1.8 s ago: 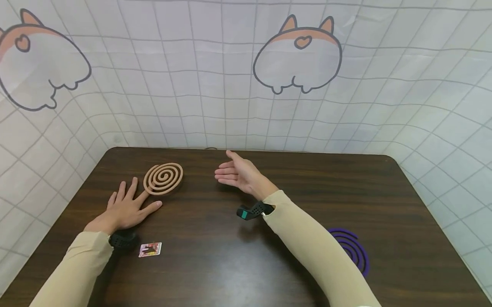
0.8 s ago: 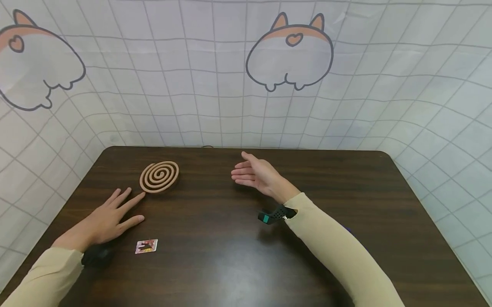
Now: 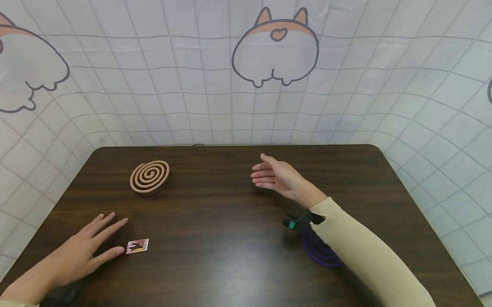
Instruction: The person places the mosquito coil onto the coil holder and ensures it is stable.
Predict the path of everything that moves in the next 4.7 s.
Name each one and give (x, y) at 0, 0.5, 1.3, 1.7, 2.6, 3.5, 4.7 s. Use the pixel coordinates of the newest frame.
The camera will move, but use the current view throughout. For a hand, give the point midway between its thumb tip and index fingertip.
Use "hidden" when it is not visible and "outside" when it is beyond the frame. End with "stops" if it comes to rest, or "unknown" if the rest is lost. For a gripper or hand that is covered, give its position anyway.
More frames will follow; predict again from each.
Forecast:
purple spiral mosquito coil: (323, 246) (323, 246) (323, 246) (323, 246) (323, 246) (323, 246) (315, 239)
small rectangular printed coil holder: (137, 246) (137, 246) (139, 246) (139, 246) (147, 241) (150, 238) (151, 238)
left hand: (131, 230) (135, 245) (137, 254) (137, 253) (145, 248) stops
right hand: (256, 163) (274, 170) (295, 177) (308, 182) (324, 200) (332, 213) (333, 231)

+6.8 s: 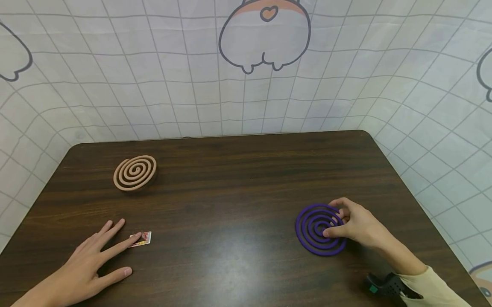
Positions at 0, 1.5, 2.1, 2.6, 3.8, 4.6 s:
purple spiral mosquito coil: (321, 229) (318, 227) (318, 227) (318, 225) (311, 218) (305, 213)
right hand: (321, 216) (320, 220) (316, 219) (318, 214) (311, 209) (305, 205)

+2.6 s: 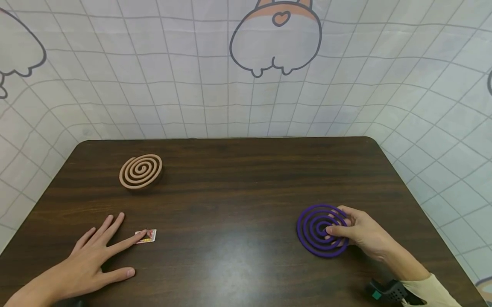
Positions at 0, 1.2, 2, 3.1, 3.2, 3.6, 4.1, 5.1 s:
purple spiral mosquito coil: (323, 230) (316, 223) (310, 218) (309, 212) (309, 212) (307, 212) (303, 211) (290, 211)
right hand: (323, 219) (317, 214) (310, 209) (307, 204) (306, 204) (305, 203) (302, 204) (291, 203)

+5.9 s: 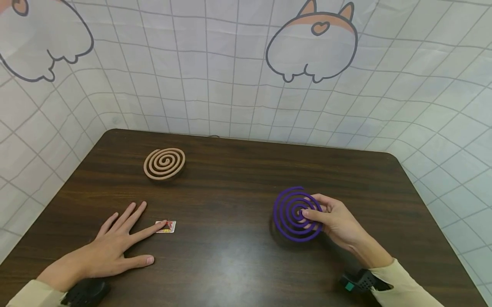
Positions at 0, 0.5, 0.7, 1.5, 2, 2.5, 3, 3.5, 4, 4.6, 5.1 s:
purple spiral mosquito coil: (298, 214) (292, 214) (288, 214) (278, 213) (271, 212) (261, 212) (252, 212) (244, 212) (233, 212) (223, 212) (215, 212)
right hand: (300, 205) (294, 205) (291, 205) (281, 204) (274, 204) (264, 203) (256, 203) (248, 203) (238, 202) (228, 202) (221, 202)

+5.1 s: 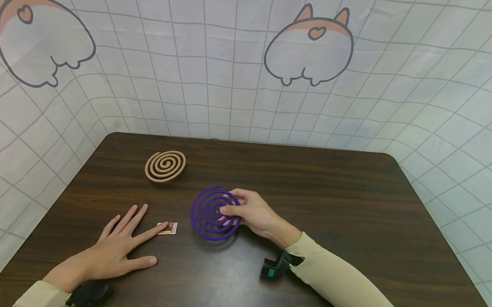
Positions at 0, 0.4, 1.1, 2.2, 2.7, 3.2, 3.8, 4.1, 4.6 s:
purple spiral mosquito coil: (215, 213) (210, 215) (202, 216) (189, 218) (181, 222) (173, 223) (167, 224) stops
right hand: (221, 204) (216, 205) (209, 205) (197, 207) (190, 212) (184, 212) (178, 214) stops

